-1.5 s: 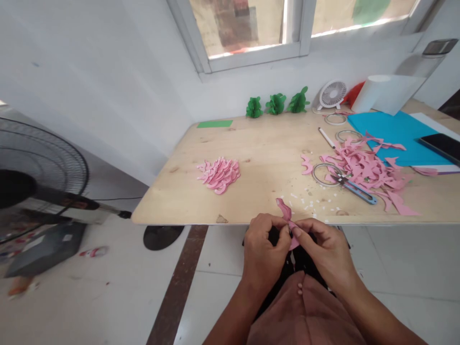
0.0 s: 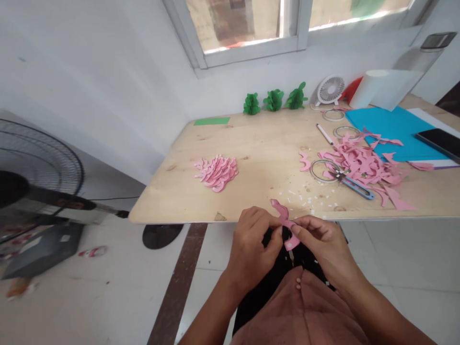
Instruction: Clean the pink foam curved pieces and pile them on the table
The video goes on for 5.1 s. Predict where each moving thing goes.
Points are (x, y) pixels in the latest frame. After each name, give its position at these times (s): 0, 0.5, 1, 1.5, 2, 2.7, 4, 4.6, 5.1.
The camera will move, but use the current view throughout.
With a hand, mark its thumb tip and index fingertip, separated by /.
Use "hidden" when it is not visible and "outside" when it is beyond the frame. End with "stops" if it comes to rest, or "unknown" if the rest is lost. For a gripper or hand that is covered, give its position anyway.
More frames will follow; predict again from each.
left hand: (277, 227)/(282, 234) (266, 244)/(273, 252) (270, 245)/(276, 231) (287, 229)/(277, 222) (291, 230)/(283, 228) (289, 231)/(280, 228) (292, 239)/(288, 229) (288, 241)/(285, 234) (287, 245)/(284, 236)
right hand: (290, 225)/(286, 235) (291, 225)/(287, 228) (290, 227)/(286, 229) (287, 229)/(282, 231) (288, 228)/(285, 230) (289, 227)/(286, 234) (292, 223)/(290, 225) stops

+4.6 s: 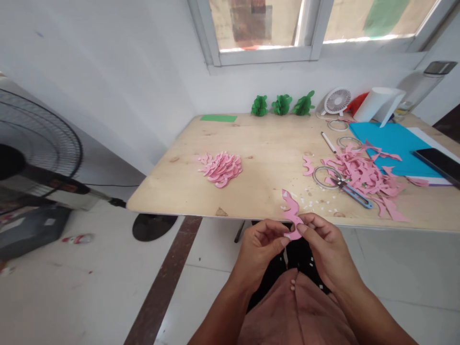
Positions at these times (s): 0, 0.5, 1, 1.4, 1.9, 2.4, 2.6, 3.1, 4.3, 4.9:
pink foam curved piece: (293, 217) (293, 218) (293, 222) (286, 238) (287, 238) (288, 235) (284, 233) (285, 242) (305, 270) (284, 232)
left hand: (291, 240)/(288, 233) (290, 243)/(287, 235) (284, 245)/(286, 236) (280, 239)/(279, 239) (282, 239)/(283, 240) (279, 244)/(283, 242) (279, 237)/(282, 240) (279, 245)/(276, 237) (304, 268)/(297, 263) (283, 228)/(278, 226)
right hand: (297, 224)/(294, 222) (298, 226)/(295, 223) (297, 230)/(293, 230) (293, 249)/(287, 247) (297, 253)/(289, 244) (292, 251)/(286, 242) (290, 246)/(284, 242) (292, 250)/(283, 246) (307, 252)/(294, 246) (290, 222)/(281, 220)

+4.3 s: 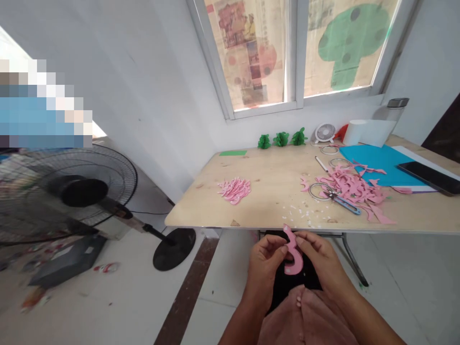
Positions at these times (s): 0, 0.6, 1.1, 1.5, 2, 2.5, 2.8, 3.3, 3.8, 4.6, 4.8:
pink foam curved piece: (293, 251) (280, 229) (283, 222) (283, 225) (282, 223) (283, 223) (283, 224) (283, 223) (276, 222) (261, 209) (265, 214)
pile of pink foam curved pieces: (234, 190) (234, 190) (234, 190) (237, 186) (236, 187) (247, 188) (248, 192) (260, 195) (263, 188) (254, 177) (254, 177)
left hand: (290, 246)/(287, 246) (279, 225)/(276, 226) (237, 200)/(237, 199) (231, 190)/(232, 191) (230, 188)/(230, 191) (249, 204)/(250, 205) (228, 189)/(224, 183) (248, 200)/(247, 190) (250, 195)/(252, 188) (241, 200)/(243, 194) (243, 201)/(241, 199)
right hand: (294, 238)/(286, 237) (285, 221)/(279, 222) (284, 215)/(281, 216) (284, 218)/(281, 219) (283, 216)/(281, 221) (283, 216)/(281, 223) (283, 217)/(281, 223) (284, 215)/(282, 222) (278, 214)/(275, 218) (262, 202)/(259, 206) (267, 206)/(266, 212)

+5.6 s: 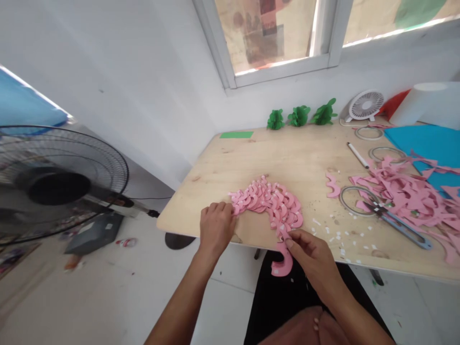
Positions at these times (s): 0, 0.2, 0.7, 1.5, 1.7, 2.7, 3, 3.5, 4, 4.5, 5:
pink foam curved piece: (283, 252) (283, 251) (282, 255) (280, 258) (280, 256) (285, 255) (284, 247) (264, 219) (261, 220) (283, 256) (298, 266)
pink foam curved piece: hidden hidden hidden (234, 202) (233, 201) (241, 207) (242, 209) (244, 211) (232, 217) (267, 254) (281, 266)
left hand: (235, 217)/(236, 217) (238, 223)/(238, 221) (229, 209)/(231, 208) (223, 194)/(225, 196) (220, 194)/(220, 194) (237, 200)/(236, 200) (239, 200)/(236, 199) (240, 208)/(238, 205) (223, 213)/(217, 210) (259, 238)/(258, 225) (278, 248)/(280, 233)
right hand: (285, 240)/(282, 245) (285, 240)/(280, 244) (285, 244)/(279, 248) (282, 244)/(278, 251) (282, 243)/(279, 250) (286, 241)/(281, 247) (288, 236)/(283, 239) (267, 207)/(266, 206) (263, 207)/(261, 206) (280, 238)/(277, 238) (292, 248)/(286, 248)

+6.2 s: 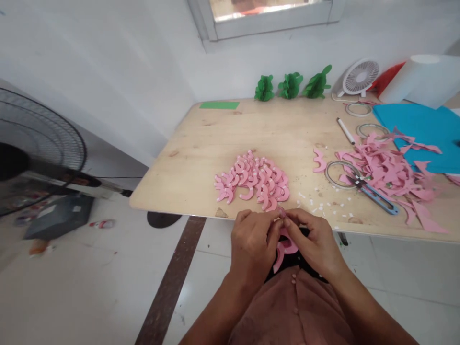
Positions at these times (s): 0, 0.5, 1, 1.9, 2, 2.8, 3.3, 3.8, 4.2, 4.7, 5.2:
pink foam curved piece: (290, 240) (291, 245) (295, 247) (319, 234) (318, 233) (311, 243) (310, 245) (310, 244) (311, 248) (311, 250) (307, 248)
pink foam curved piece: (279, 252) (279, 253) (281, 255) (286, 216) (287, 218) (295, 232) (294, 232) (292, 230) (304, 238) stops
left hand: (278, 223)/(282, 218) (279, 221)/(283, 221) (280, 222)/(285, 223) (287, 196)/(294, 200) (287, 198)/(290, 202) (307, 209)/(302, 206) (295, 213)/(290, 215) (290, 211)/(286, 215) (304, 230)/(306, 235) (300, 221)/(300, 226) (298, 221)/(299, 226)
right hand: (283, 220)/(273, 220) (286, 226)/(275, 222) (287, 227)/(279, 233) (315, 214)/(309, 218) (314, 214)/(307, 217) (306, 225)/(295, 223) (304, 226)/(294, 228) (305, 227)/(296, 229) (305, 222)/(296, 222) (303, 224)/(294, 224) (302, 225)/(293, 221)

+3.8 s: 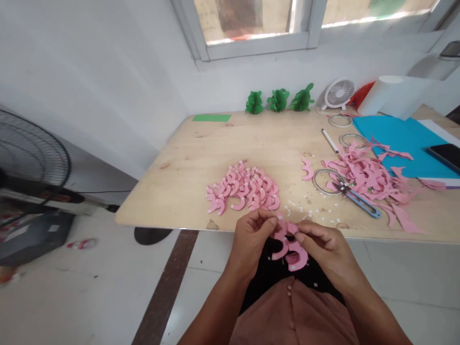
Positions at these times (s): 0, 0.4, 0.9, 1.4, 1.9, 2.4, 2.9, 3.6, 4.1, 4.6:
pink foam curved piece: (282, 239) (293, 246) (293, 244) (292, 246) (291, 246) (290, 248) (288, 249) (288, 249) (291, 244) (293, 243)
left hand: (279, 219)/(276, 223) (292, 238)/(294, 242) (289, 229)/(289, 233) (287, 229)/(288, 234) (285, 229)/(288, 235) (285, 229)/(288, 234) (285, 228)/(287, 235) (285, 229)/(287, 232) (284, 228)/(288, 228) (287, 242)/(289, 242)
right hand: (294, 234)/(286, 237) (294, 230)/(285, 230) (292, 231)/(284, 232) (291, 232)/(283, 229) (292, 234)/(282, 232) (292, 236)/(282, 233) (292, 236)/(283, 238) (287, 231)/(285, 239) (290, 227)/(285, 230) (293, 226)/(287, 228)

